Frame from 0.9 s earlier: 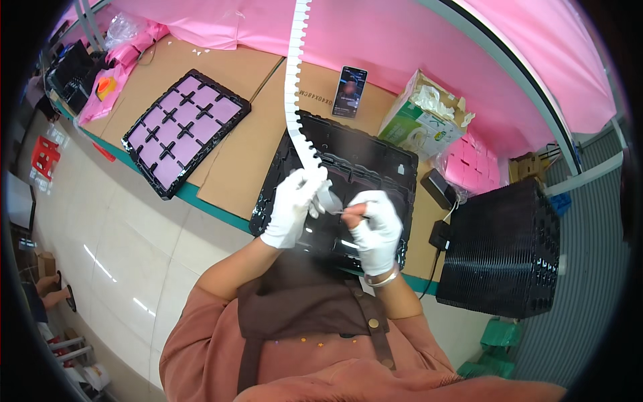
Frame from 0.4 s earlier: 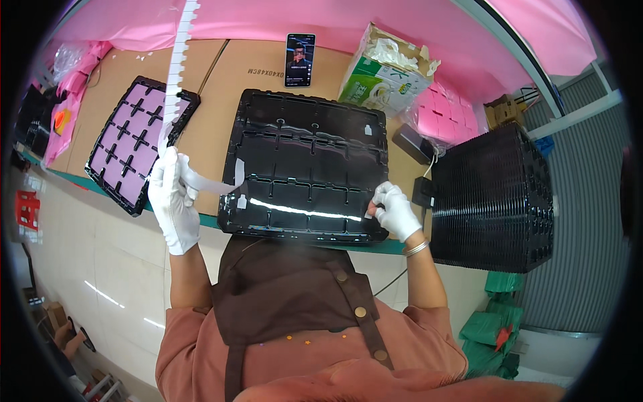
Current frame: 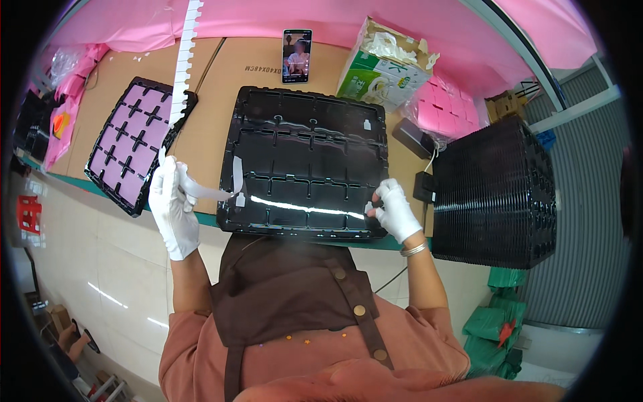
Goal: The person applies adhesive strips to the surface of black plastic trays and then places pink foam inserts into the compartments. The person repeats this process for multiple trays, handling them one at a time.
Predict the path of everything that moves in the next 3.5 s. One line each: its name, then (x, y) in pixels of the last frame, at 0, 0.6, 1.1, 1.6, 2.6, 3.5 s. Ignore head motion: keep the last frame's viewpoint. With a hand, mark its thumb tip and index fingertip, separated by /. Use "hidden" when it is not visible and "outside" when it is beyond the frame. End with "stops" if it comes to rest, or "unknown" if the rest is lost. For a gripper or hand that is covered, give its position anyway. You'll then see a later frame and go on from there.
long white strip of adhesive tabs: (178, 107) (150, 108) (135, 110) (145, 112) (142, 121) (143, 103)
left hand: (165, 161)/(179, 166) (118, 185)/(132, 178) (112, 214)/(117, 202) (124, 198)/(131, 190) (133, 202)/(141, 193) (131, 205)/(144, 204)
right hand: (377, 206)/(379, 200) (372, 211)/(375, 206) (370, 213)/(375, 195) (373, 205)/(375, 196) (373, 209)/(376, 204) (416, 62)/(416, 58)

